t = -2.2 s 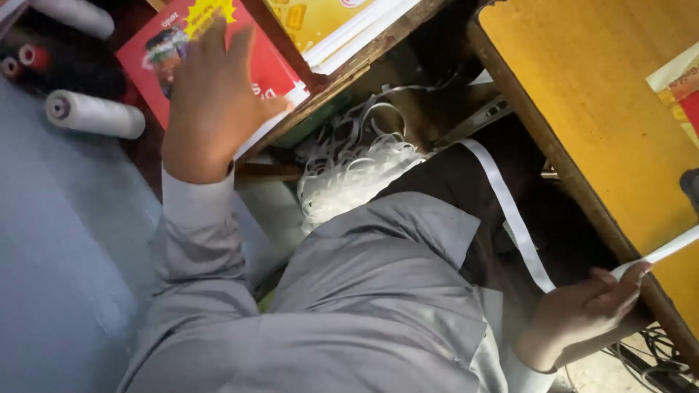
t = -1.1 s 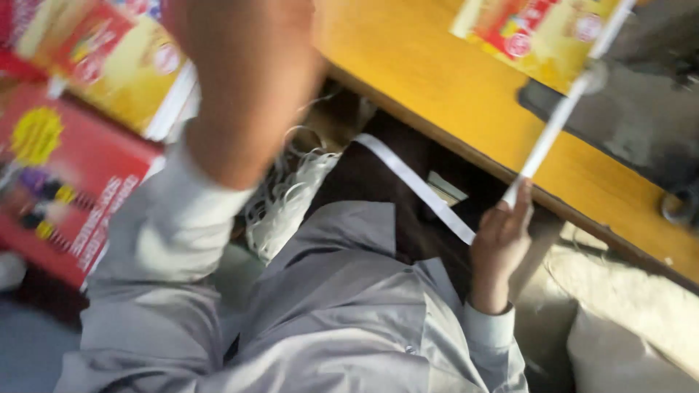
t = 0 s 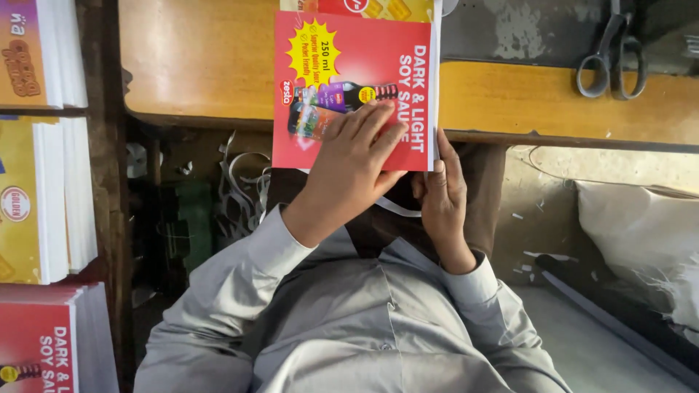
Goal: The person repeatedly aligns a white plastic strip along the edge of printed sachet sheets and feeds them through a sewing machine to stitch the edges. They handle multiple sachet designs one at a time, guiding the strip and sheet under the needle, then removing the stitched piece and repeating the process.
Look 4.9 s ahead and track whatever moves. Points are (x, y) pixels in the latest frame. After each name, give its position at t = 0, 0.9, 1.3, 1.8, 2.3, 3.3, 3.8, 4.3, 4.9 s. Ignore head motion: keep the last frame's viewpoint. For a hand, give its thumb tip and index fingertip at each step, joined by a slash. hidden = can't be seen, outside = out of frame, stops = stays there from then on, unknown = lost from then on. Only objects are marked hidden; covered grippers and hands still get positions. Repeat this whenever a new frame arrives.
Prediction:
red soy sauce printed sheet: (353, 93) (354, 103) (354, 109) (353, 109) (354, 98) (354, 56) (355, 49) (353, 54) (351, 44)
long white strip: (434, 120) (433, 122) (432, 123) (430, 120) (431, 99) (431, 72) (432, 90) (432, 98) (429, 95)
left hand: (404, 169)/(405, 125) (424, 98)/(426, 73) (422, 103)/(426, 80) (431, 107)/(434, 73) (436, 112)/(430, 70) (437, 63)/(439, 16) (438, 54)/(412, 51) (437, 75)/(417, 58) (428, 104)/(420, 88)
right hand: (441, 160)/(439, 127) (432, 163)/(439, 133) (429, 163)/(437, 131) (423, 168)/(430, 138) (428, 160)/(432, 128) (435, 107)/(432, 80) (430, 139)/(437, 104) (431, 157)/(434, 118) (432, 147)/(431, 113)

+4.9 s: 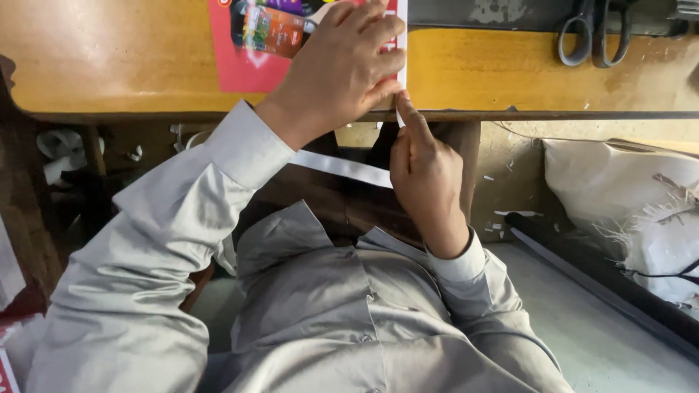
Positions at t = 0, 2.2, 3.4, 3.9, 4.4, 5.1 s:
long white strip: (402, 74) (402, 83) (402, 73) (401, 88) (399, 83) (399, 78)
left hand: (401, 85)/(390, 66) (411, 45)/(373, 40) (409, 86)/(397, 58) (412, 108)/(399, 69) (410, 98)/(395, 68) (411, 91)/(396, 65)
right hand: (407, 134)/(404, 96) (405, 153)/(404, 113) (403, 141)/(406, 103) (403, 168)/(403, 131) (400, 157)/(403, 117) (400, 150)/(404, 110)

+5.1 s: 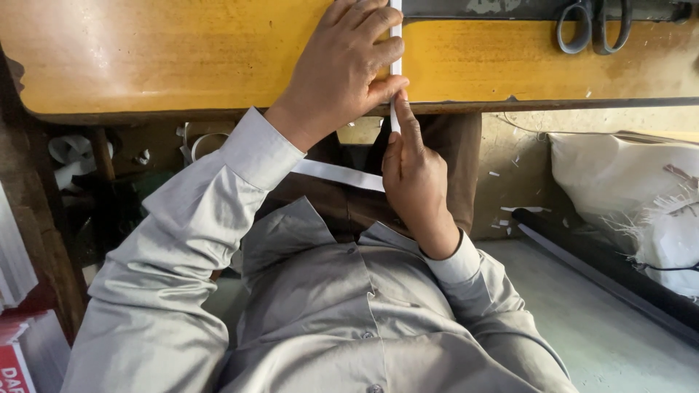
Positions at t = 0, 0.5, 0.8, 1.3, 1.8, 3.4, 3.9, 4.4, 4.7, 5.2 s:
long white strip: (395, 69) (396, 59) (397, 64) (398, 51) (401, 44) outside (419, 31) (430, 25) (437, 27) (437, 25)
dark-handled scissors: (594, 13) (594, 13) (594, 13) (594, 13) (594, 13) (594, 13) (594, 13) (598, 1) (626, 20) outside
left hand: (408, 81)/(392, 56) (407, 72)/(391, 46) (404, 50)/(382, 32) (399, 34)/(380, 23) (392, 26)/(382, 32) unknown
right hand: (398, 141)/(402, 101) (401, 136)/(402, 93) (403, 118)/(401, 74) (405, 96)/(395, 55) (407, 90)/(395, 49) (396, 35)/outside outside (556, 21)/(564, 32) (585, 7)/(589, 20) (505, 17)/(542, 20)

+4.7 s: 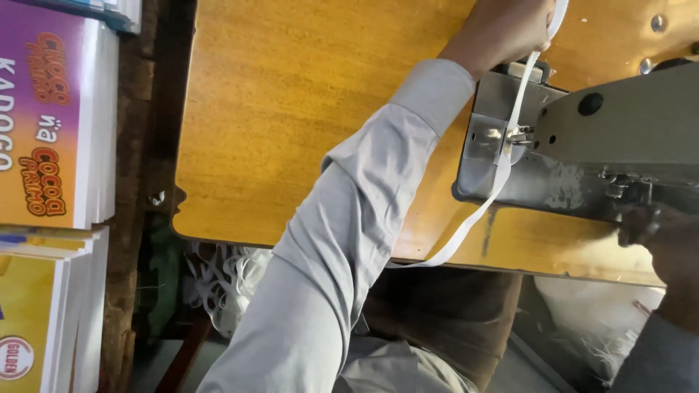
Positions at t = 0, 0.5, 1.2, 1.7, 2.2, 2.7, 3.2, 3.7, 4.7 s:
long white strip: (500, 180) (501, 179) (503, 173) (501, 175) (476, 168) (470, 211) (467, 189) stops
dark-handled scissors: (644, 213) (609, 193) (574, 77) (593, 59) (641, 206) (645, 228) stops
left hand: (538, 44)/(525, 38) (544, 44)/(537, 41) (554, 44)/(543, 48) unknown
right hand: (625, 206)/(626, 216) (579, 213)/(606, 222) outside/(668, 68) (624, 170)/(629, 182) (635, 257)/(658, 242) (521, 296)/(515, 256) (495, 290)/(518, 266) (490, 289)/(503, 263) (493, 291)/(507, 264)

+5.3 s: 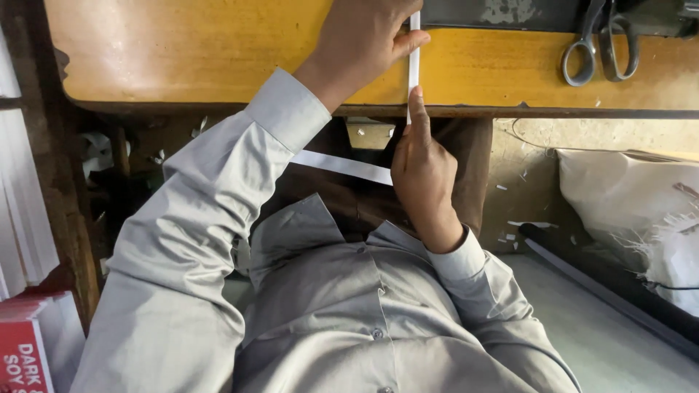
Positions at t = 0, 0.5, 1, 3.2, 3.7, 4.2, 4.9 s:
long white strip: (414, 70) (412, 89) (409, 75) (433, 88) (435, 102) (428, 97) (410, 83)
left hand: (427, 37)/(407, 19) (427, 103)/(413, 70) (424, 90)/(412, 54) unknown
right hand: (412, 134)/(418, 95) (414, 161)/(414, 124) (412, 151)/(416, 111) (413, 143)/(419, 108) (413, 135)/(416, 104) (413, 143)/(419, 110) (419, 144)/(426, 105)

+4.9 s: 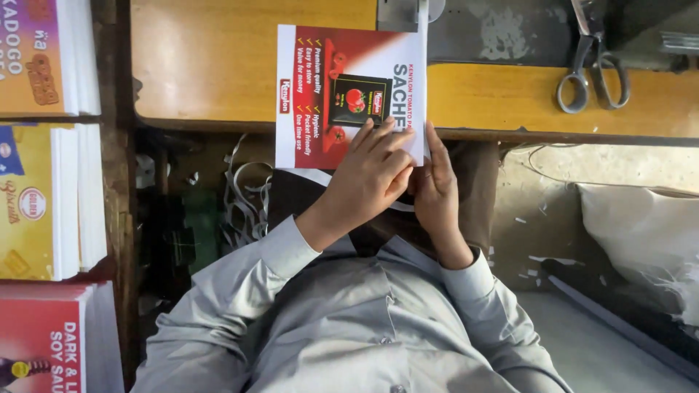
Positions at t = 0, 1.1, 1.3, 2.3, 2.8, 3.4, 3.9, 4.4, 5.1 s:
long white strip: (422, 115) (420, 108) (417, 100) (416, 62) (416, 48) (420, 58) (420, 89) (414, 93) (414, 93)
red and white tomato sachet sheet: (349, 97) (349, 80) (347, 72) (340, 30) (323, 19) hidden hidden hidden hidden
left hand: (414, 168)/(408, 163) (425, 118)/(420, 82) (422, 111)/(419, 77) (400, 64)/(410, 66) (403, 29)/(406, 34) (412, 42)/(407, 44) (431, 55)/(411, 53) (418, 63)/(419, 59) (408, 54)/(395, 68)
right hand: (424, 160)/(429, 126) (415, 171)/(418, 138) (414, 167)/(418, 134) (421, 97)/(415, 71) (424, 59)/(419, 35) (425, 69)/(420, 47) (429, 146)/(426, 111) (419, 152)/(416, 118) (425, 154)/(417, 116)

